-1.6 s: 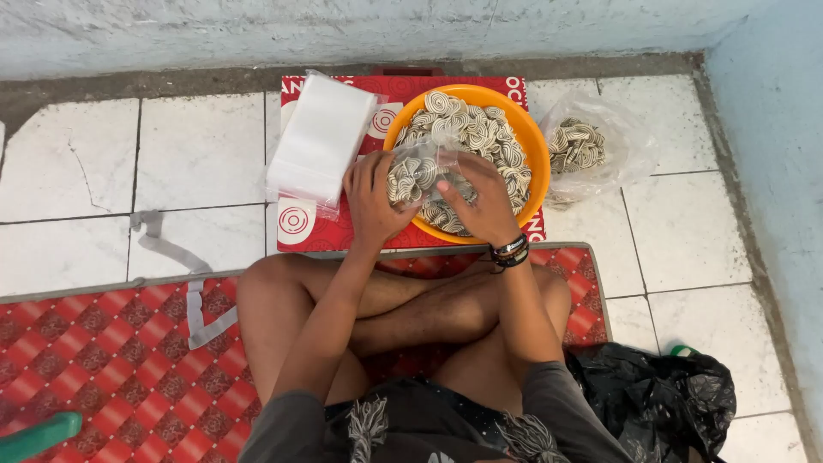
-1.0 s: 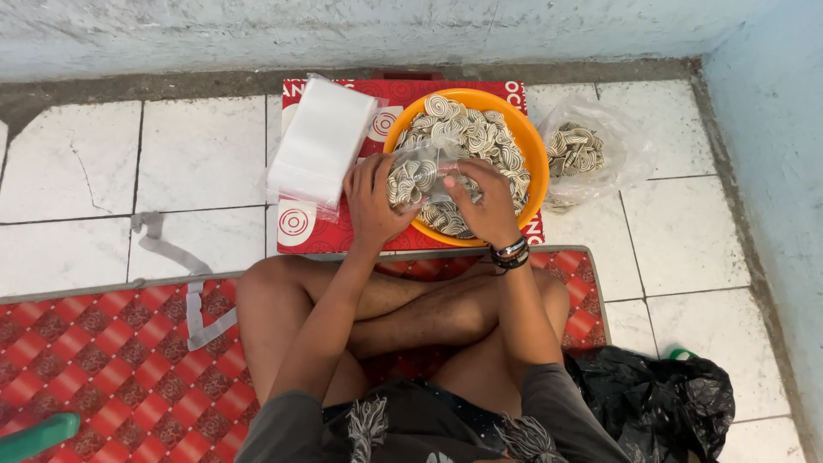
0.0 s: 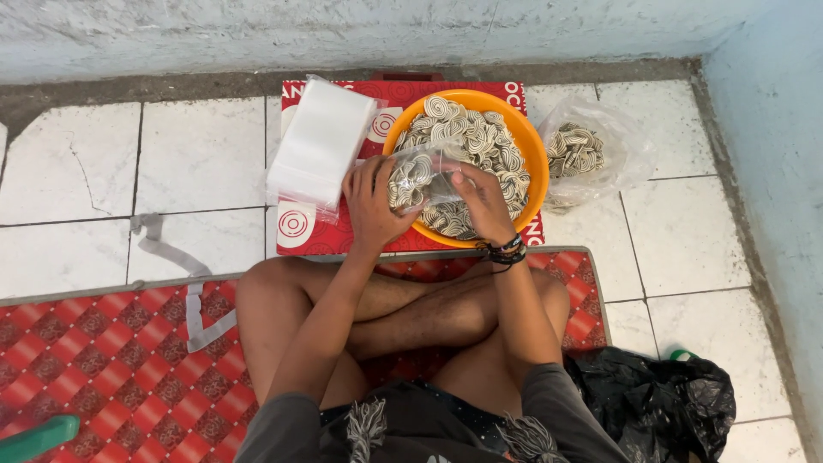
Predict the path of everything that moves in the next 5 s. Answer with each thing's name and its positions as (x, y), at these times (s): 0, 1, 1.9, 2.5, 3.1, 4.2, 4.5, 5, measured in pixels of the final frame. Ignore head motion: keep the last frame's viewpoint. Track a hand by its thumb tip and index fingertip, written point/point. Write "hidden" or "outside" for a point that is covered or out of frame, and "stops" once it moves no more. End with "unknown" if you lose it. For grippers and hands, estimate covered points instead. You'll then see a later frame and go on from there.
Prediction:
striped spiral cracker: hidden hidden hidden hidden hidden (455, 165) (435, 174) (425, 169)
right hand: (454, 174)/(435, 167) (432, 185)/(434, 166) (436, 178)/(432, 173) (494, 154)/(488, 153) (435, 192)/(440, 171) (467, 165)/(476, 161) (451, 170)/(460, 171) (457, 175)/(439, 170)

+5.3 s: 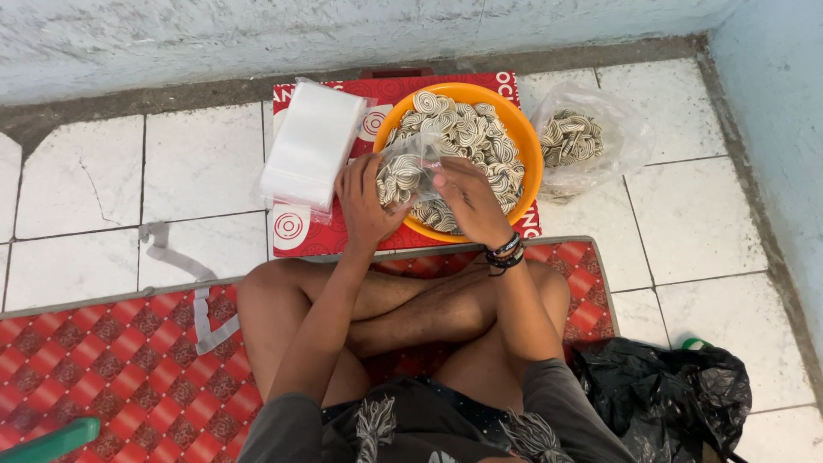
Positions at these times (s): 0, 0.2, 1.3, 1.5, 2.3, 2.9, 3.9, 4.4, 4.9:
right hand: (440, 174)/(420, 170) (440, 173)/(424, 157) (432, 188)/(408, 173) (430, 196)/(407, 176) (487, 160)/(449, 157) (463, 175)/(472, 154) (471, 163)/(480, 148) (476, 163)/(479, 145) (470, 164)/(468, 148)

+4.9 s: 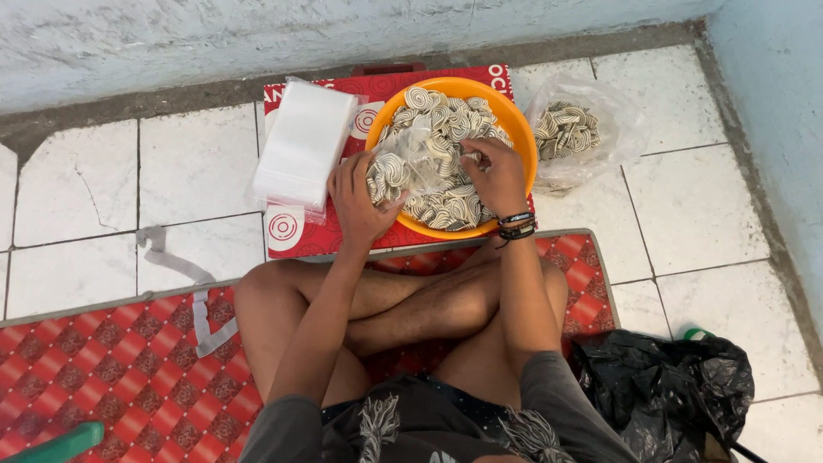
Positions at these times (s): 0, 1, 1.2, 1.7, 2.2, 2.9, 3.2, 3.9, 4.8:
striped spiral cracker: hidden hidden hidden (477, 165) (476, 149) (429, 172) (418, 175) (408, 177) hidden
right hand: (465, 158)/(462, 142) (466, 169)/(467, 149) (469, 175)/(467, 152) (468, 170)/(467, 149) (473, 153)/(486, 134) (436, 167)/(437, 156) (435, 171)/(428, 162) (443, 163)/(421, 160) (423, 177)/(416, 164)

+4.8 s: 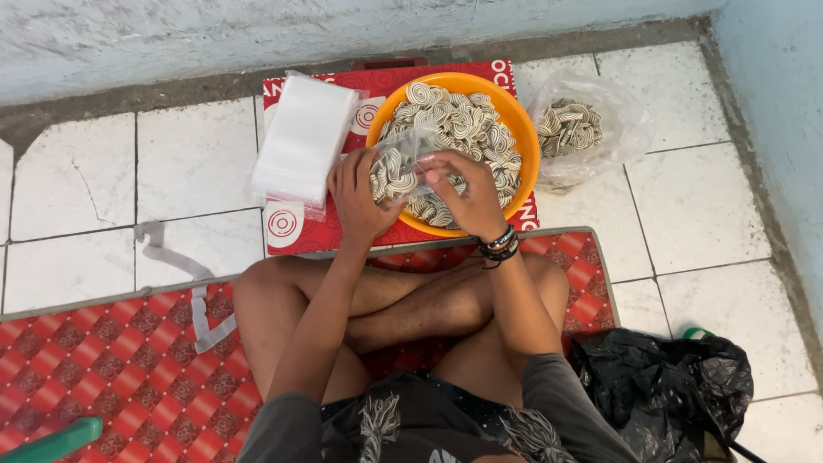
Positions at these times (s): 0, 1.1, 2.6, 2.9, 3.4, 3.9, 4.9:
right hand: (426, 175)/(418, 161) (404, 194)/(406, 177) (485, 150)/(478, 143) (478, 157)/(478, 141) (475, 159)/(472, 135) (462, 166)/(452, 149) (459, 156)/(461, 154)

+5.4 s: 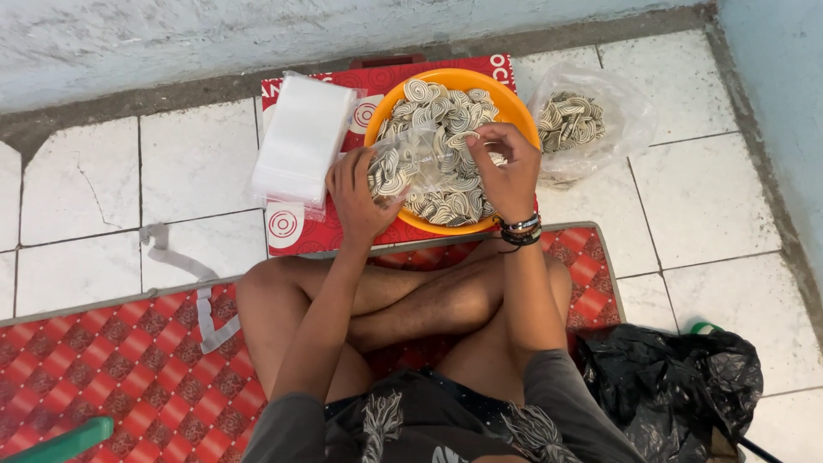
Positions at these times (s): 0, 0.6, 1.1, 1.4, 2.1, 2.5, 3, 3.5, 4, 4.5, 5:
striped spiral cracker: (464, 138) (442, 151) (413, 158) (397, 161) hidden hidden hidden hidden hidden hidden hidden
striped spiral cracker: hidden hidden hidden hidden hidden hidden hidden hidden hidden (460, 138) (422, 166)
right hand: (469, 138)/(475, 134) (456, 147)/(456, 144) (432, 163)/(429, 158) (431, 171)/(414, 167) (419, 176)/(402, 160) (509, 125)/(481, 132) (461, 163)/(478, 138) (478, 152)/(473, 145) (467, 155)/(472, 144) (459, 146)/(472, 138) (437, 165)/(439, 160)

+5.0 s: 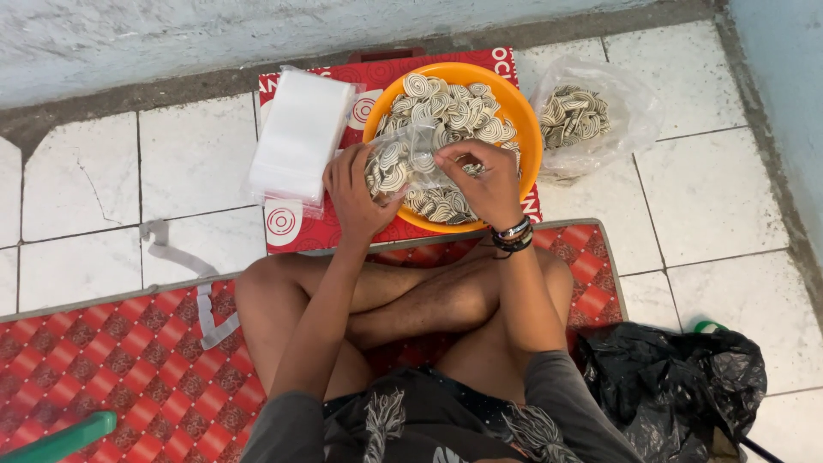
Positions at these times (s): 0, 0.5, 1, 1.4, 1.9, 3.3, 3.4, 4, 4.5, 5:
right hand: (438, 161)/(440, 155) (451, 149)/(429, 157) (429, 165)/(415, 166) (420, 178)/(417, 162) (425, 176)/(419, 159) (414, 192)/(412, 173) (415, 189)/(412, 173) (406, 183)/(406, 163) (499, 142)/(512, 122) (493, 155)/(499, 122)

